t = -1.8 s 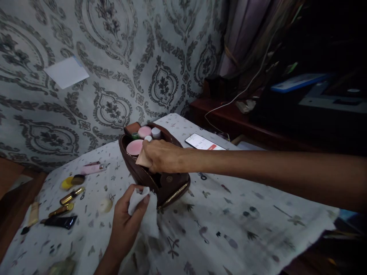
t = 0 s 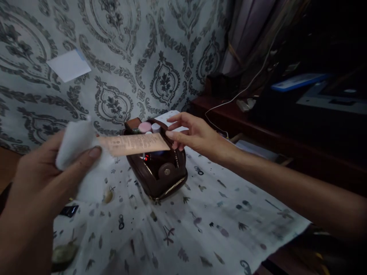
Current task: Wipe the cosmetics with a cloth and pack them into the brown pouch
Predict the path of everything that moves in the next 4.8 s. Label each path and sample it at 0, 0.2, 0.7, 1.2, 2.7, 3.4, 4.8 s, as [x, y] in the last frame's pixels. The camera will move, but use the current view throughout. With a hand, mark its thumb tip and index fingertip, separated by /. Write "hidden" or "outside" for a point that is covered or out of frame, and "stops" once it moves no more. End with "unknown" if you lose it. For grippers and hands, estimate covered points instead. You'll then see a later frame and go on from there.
white cloth: [85, 159] [124, 152] [150, 146] [109, 199] [139, 196] [142, 196] [142, 197]
large beige cosmetic tube: [135, 144] [152, 152] [149, 151] [147, 151] hidden hidden [141, 152]
left hand: [108, 146]/[100, 140] [136, 145]/[128, 150] [154, 150]/[153, 139] [98, 161]/[106, 175] [135, 170]/[126, 153] [134, 170]/[124, 152] [135, 168]/[124, 151]
right hand: [164, 133]/[165, 124] [165, 141]/[165, 140] [153, 156]/[152, 149] [150, 157]/[141, 144] [145, 152]/[137, 147] [142, 161]/[123, 136] [152, 161]/[136, 146]

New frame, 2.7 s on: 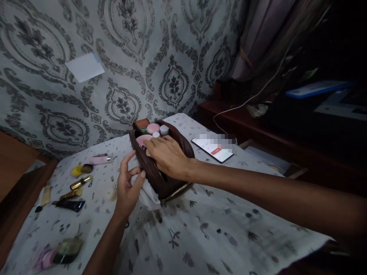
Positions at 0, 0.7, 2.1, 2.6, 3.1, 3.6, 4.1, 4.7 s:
large beige cosmetic tube: hidden hidden [150, 152] [154, 153] [160, 155] [156, 153] [161, 144] [164, 142]
right hand: [154, 152]/[147, 147] [151, 161]/[134, 136] [160, 162]/[145, 146] [163, 160]/[148, 141] [176, 158]/[160, 150] [160, 160]/[156, 153] [162, 151]/[161, 144] [160, 141]/[154, 117]

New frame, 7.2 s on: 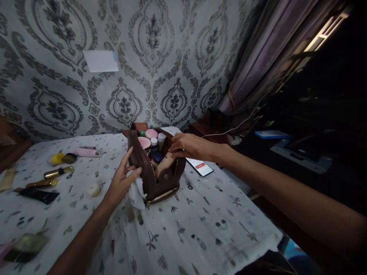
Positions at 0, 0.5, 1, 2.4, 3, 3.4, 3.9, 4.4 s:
white cloth: [136, 196] [137, 195] [138, 193] [134, 186] [133, 185] [128, 190] [103, 224] [78, 205]
left hand: [141, 166]/[132, 147] [141, 166]/[131, 147] [142, 165]/[132, 149] [146, 160]/[131, 141] [145, 161]/[133, 140] [121, 164]/[120, 158] [110, 229]/[112, 201] [77, 203]/[81, 208]
right hand: [171, 156]/[171, 157] [174, 152]/[170, 146] [174, 157]/[168, 140] [177, 148]/[171, 139] [175, 148]/[170, 139] [167, 180]/[162, 165] [92, 225]/[103, 212] [89, 218]/[92, 217]

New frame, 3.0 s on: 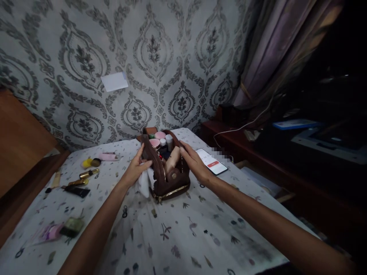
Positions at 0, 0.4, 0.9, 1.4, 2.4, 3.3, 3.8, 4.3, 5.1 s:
white cloth: [144, 182] [139, 185] [121, 211] [102, 198] hidden [87, 159] [82, 180] [75, 210] [100, 217]
small yellow jar: [87, 163] [87, 163] [87, 163] [87, 163] [87, 161] [97, 168] [103, 173] [102, 179] [102, 179]
green glass bottle: [72, 227] [72, 227] [72, 227] [72, 227] [72, 227] [72, 227] [72, 227] [68, 227] [114, 211]
left hand: [152, 160]/[143, 143] [132, 163]/[132, 159] [127, 215]/[127, 194] [102, 196]/[105, 201] [80, 163]/[82, 162] [89, 163]/[88, 157] [99, 182]/[105, 177] [82, 204]/[80, 200] [109, 212]/[115, 202]
right hand: [178, 147]/[175, 139] [169, 173]/[166, 162] [113, 210]/[121, 203] [110, 206]/[113, 208] [112, 209]/[116, 213] [111, 211]/[115, 214] [107, 215]/[112, 216] [108, 216]/[112, 217] [114, 212]/[114, 206]

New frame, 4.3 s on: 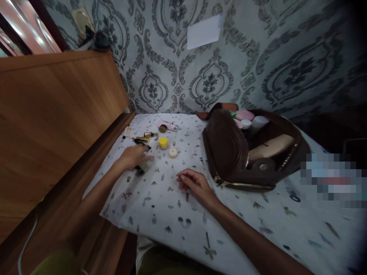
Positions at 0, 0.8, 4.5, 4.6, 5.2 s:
white cloth: [147, 158] [176, 173] hidden [188, 191] [175, 177]
green glass bottle: [141, 167] [185, 174] [251, 136] stops
left hand: [153, 156]/[149, 153] [183, 173]/[189, 167] unknown
right hand: [178, 175]/[177, 177] [190, 175]/[183, 169] [287, 107]/[275, 108] [274, 114]/[267, 115] [180, 169]/[180, 173]

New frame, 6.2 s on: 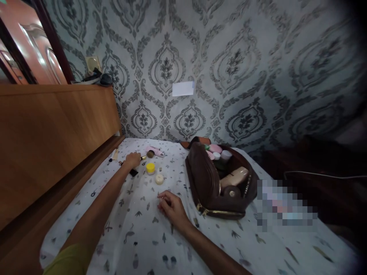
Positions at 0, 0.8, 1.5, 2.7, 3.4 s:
white cloth: hidden [158, 202] [150, 206] [160, 210] [152, 208]
gold and black cosmetic bottle: [142, 158] [168, 196] [163, 200] [168, 199] [168, 198]
left hand: [143, 160]/[141, 156] [162, 195]/[165, 192] [158, 189]/[160, 195] [162, 192]/[163, 196] [161, 188]/[159, 195]
right hand: [158, 199]/[157, 199] [170, 192]/[170, 195] [165, 197]/[167, 196] [162, 206]/[165, 202] [168, 198]/[166, 193]

